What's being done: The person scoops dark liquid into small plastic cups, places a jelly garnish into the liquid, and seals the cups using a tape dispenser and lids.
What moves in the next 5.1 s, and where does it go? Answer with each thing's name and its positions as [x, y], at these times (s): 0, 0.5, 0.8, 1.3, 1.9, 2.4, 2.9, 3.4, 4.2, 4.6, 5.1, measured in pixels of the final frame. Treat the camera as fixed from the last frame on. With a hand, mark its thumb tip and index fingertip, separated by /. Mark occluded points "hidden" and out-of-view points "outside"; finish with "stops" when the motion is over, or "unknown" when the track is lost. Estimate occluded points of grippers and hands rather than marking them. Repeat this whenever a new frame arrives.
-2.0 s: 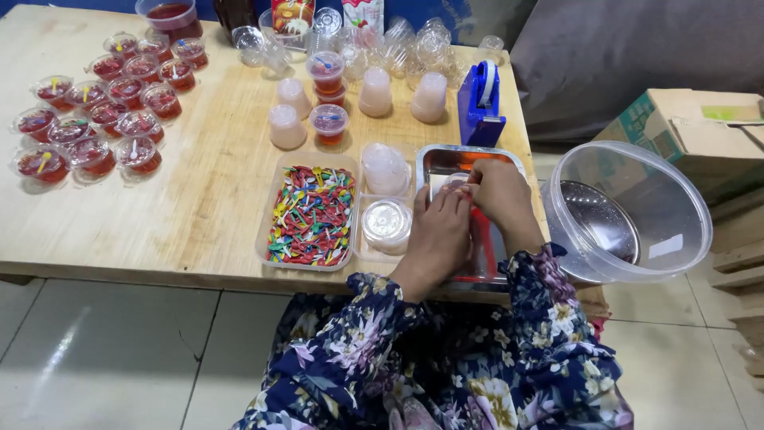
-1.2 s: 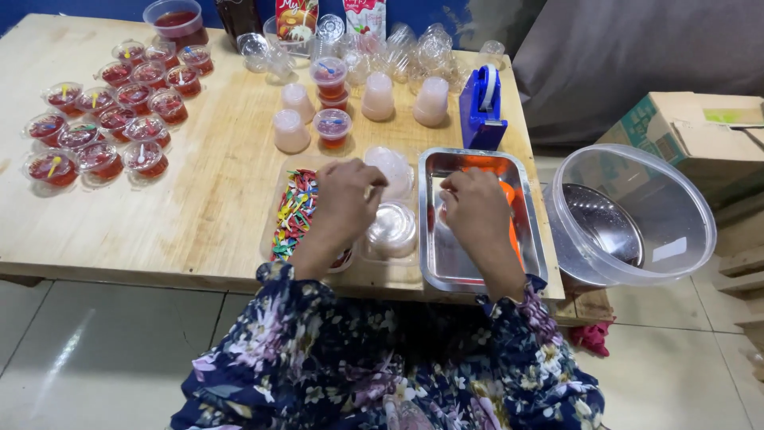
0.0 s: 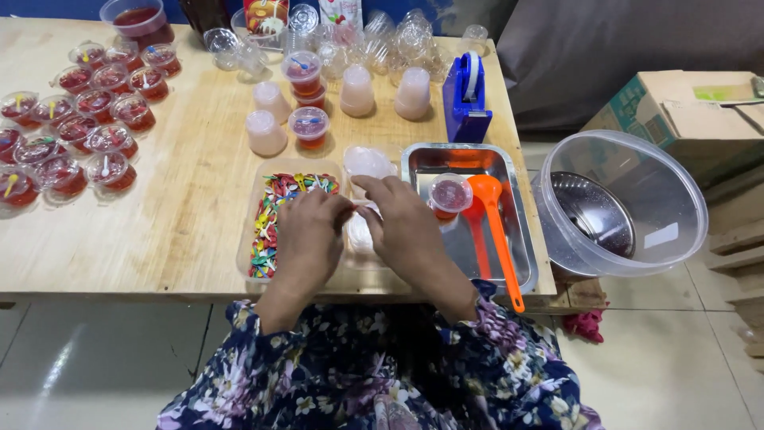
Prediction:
tiny red plastic spoon: [357, 205] [454, 176] [454, 174] [468, 141] hidden hidden hidden hidden [465, 160] [452, 181] [456, 188]
strip of clear tape: hidden hidden hidden hidden hidden [484, 101] [486, 118] [481, 121] [471, 158] [457, 180] [458, 185]
left hand: [350, 212]/[351, 210] [451, 188]/[449, 185] [454, 185]/[450, 185] [461, 148]/[458, 149] [478, 99]/[459, 103] [476, 104]/[463, 105] [481, 119]/[474, 124] [476, 121]/[469, 127] [467, 164]/[461, 163] [441, 183]/[442, 180] [453, 205]/[456, 203]
right hand: [359, 209]/[354, 182] [459, 175]/[455, 166] [458, 177]/[455, 170] [499, 140]/[495, 134] [486, 106]/[486, 108] [479, 107]/[483, 111] [489, 122]/[486, 126] [489, 128]/[481, 131] [474, 159]/[473, 154] [463, 185]/[462, 184] [457, 185]/[458, 186]

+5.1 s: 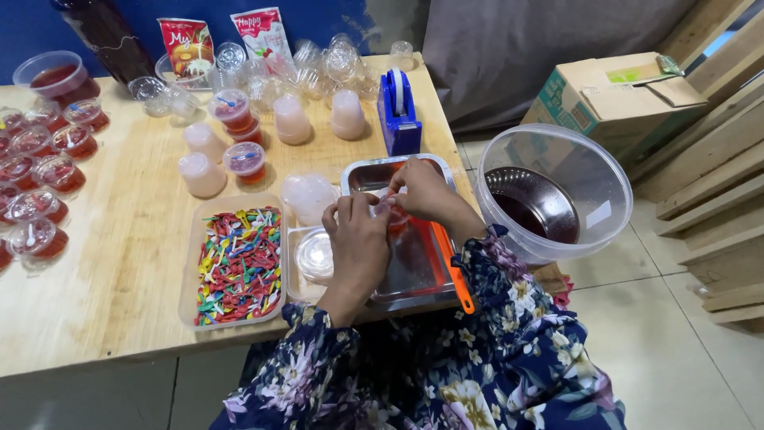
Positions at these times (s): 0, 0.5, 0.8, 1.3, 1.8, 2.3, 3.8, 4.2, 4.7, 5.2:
lidded plastic cup of red liquid: [393, 215] [393, 215] [392, 216] [391, 215] [391, 210] [392, 207] [181, 209] [137, 273] [141, 274] [139, 280]
tiny red plastic spoon: [388, 203] [390, 205] [389, 208] [387, 207] [388, 204] [388, 203] [167, 205] [128, 267] [134, 268] [134, 273]
left hand: [386, 221]/[390, 219] [375, 218]/[383, 206] [373, 223]/[383, 208] [377, 232]/[388, 219] [371, 220]/[379, 204] [370, 216]/[374, 199] [139, 219]/[144, 204] [98, 283]/[99, 272] [98, 286]/[101, 279] [92, 154]/[96, 150]
right hand: [389, 200]/[392, 201] [392, 200]/[397, 194] [398, 209]/[400, 204] [390, 201]/[392, 197] [398, 206]/[399, 187] [397, 209]/[397, 183] [180, 198]/[183, 183] [153, 251]/[144, 243] [146, 254]/[145, 242] [174, 127]/[173, 117]

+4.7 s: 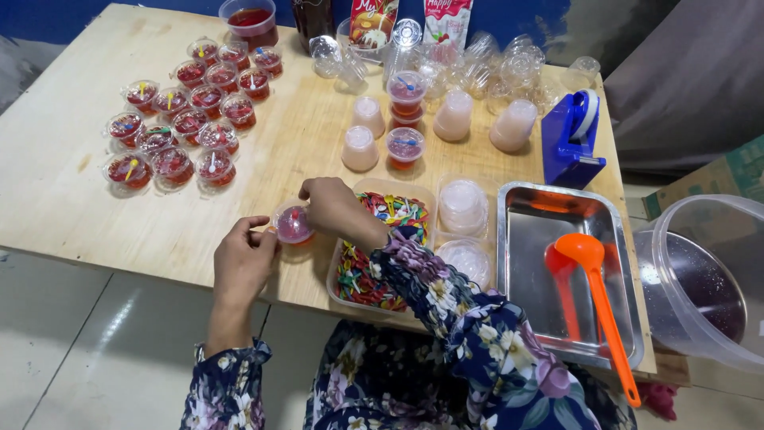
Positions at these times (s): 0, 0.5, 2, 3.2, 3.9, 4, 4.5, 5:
orange plastic ladle: [600, 302] [600, 302] [600, 302] [719, 266] [704, 272] [701, 273] [706, 273] [700, 277]
clear open plastic cup: hidden hidden [479, 138] [574, 260] stops
left hand: [271, 232]/[269, 224] [303, 111]/[302, 106] [465, 127]/[475, 142] [583, 282]/[567, 232] stops
right hand: [305, 211]/[303, 199] [364, 98]/[364, 88] [486, 166]/[502, 121] [732, 266]/[727, 260] [715, 283]/[703, 271] [712, 279]/[699, 269] [715, 275]/[693, 278] [709, 285]/[697, 273]

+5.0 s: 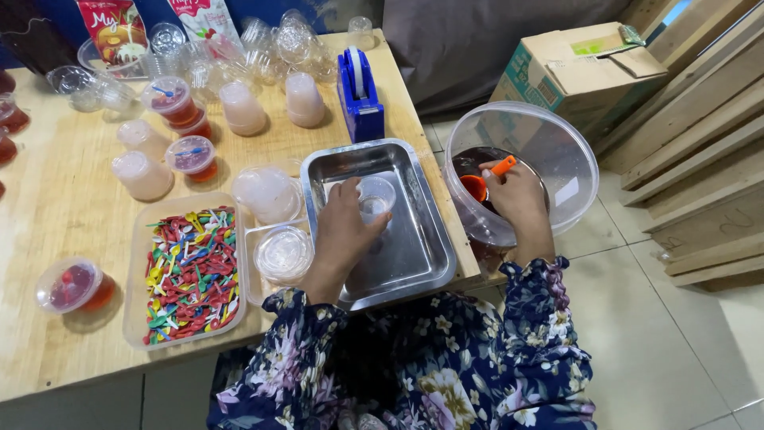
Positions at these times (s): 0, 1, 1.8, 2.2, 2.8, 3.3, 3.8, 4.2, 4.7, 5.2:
orange plastic ladle: [488, 176] [489, 174] [490, 174] [483, 171] [484, 171] [484, 175] [481, 174] [485, 174] [484, 176] [502, 164]
left hand: [388, 215]/[357, 180] [382, 201]/[353, 164] [381, 203]/[354, 167] [381, 203]/[353, 166] [380, 202]/[351, 164] stops
right hand: [484, 180]/[478, 173] [486, 178]/[484, 177] [483, 180]/[480, 180] [491, 173]/[485, 162] [485, 176]/[479, 169] [478, 178]/[479, 195] [486, 178]/[481, 170] [484, 176]/[478, 178] [481, 178]/[479, 179] [523, 154]/[507, 159]

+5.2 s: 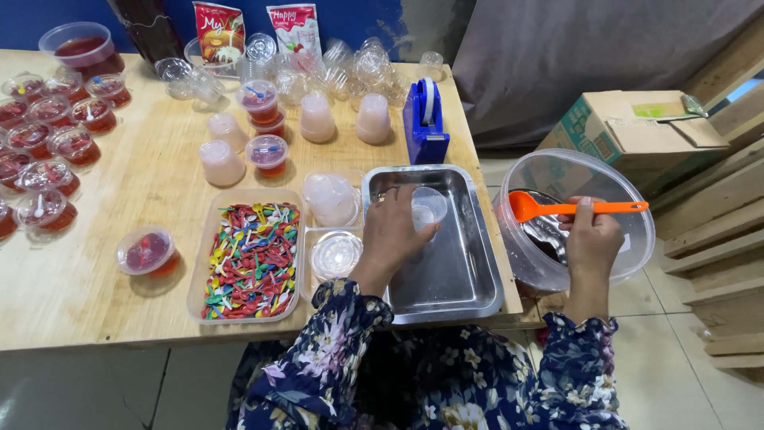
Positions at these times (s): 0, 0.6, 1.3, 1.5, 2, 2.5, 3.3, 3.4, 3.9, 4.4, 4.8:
orange plastic ladle: [568, 208] [602, 200] [482, 203] [465, 209] [561, 201] [545, 213] [594, 200] [595, 196] [495, 200] [547, 195] [544, 212]
right hand: [588, 202]/[568, 204] [637, 196]/[612, 196] [492, 203]/[484, 197] [471, 219]/[464, 208] [573, 200]/[564, 198] [547, 205]/[537, 219] [626, 199]/[606, 199] [625, 193]/[607, 193] [506, 198]/[500, 191] [559, 200]/[558, 190] [549, 207]/[540, 223]

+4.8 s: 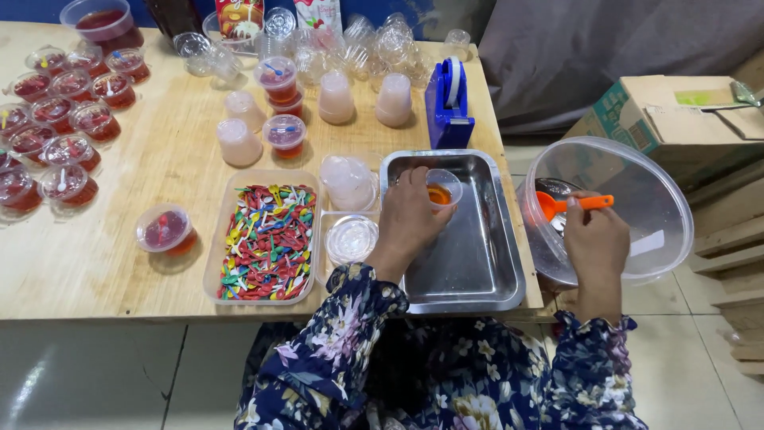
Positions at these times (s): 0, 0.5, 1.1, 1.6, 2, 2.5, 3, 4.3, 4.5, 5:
orange plastic ladle: [572, 204] [586, 207] [607, 204] [621, 202] [596, 182] [496, 196] [604, 198] [572, 177] [525, 184] [530, 194]
right hand: [577, 200]/[566, 215] [590, 199]/[577, 203] [635, 199]/[619, 199] [655, 201]/[636, 200] [626, 176]/[610, 175] [507, 204]/[504, 193] [624, 198]/[612, 199] [594, 170]/[586, 172] [536, 181]/[532, 174] [537, 197]/[537, 189]

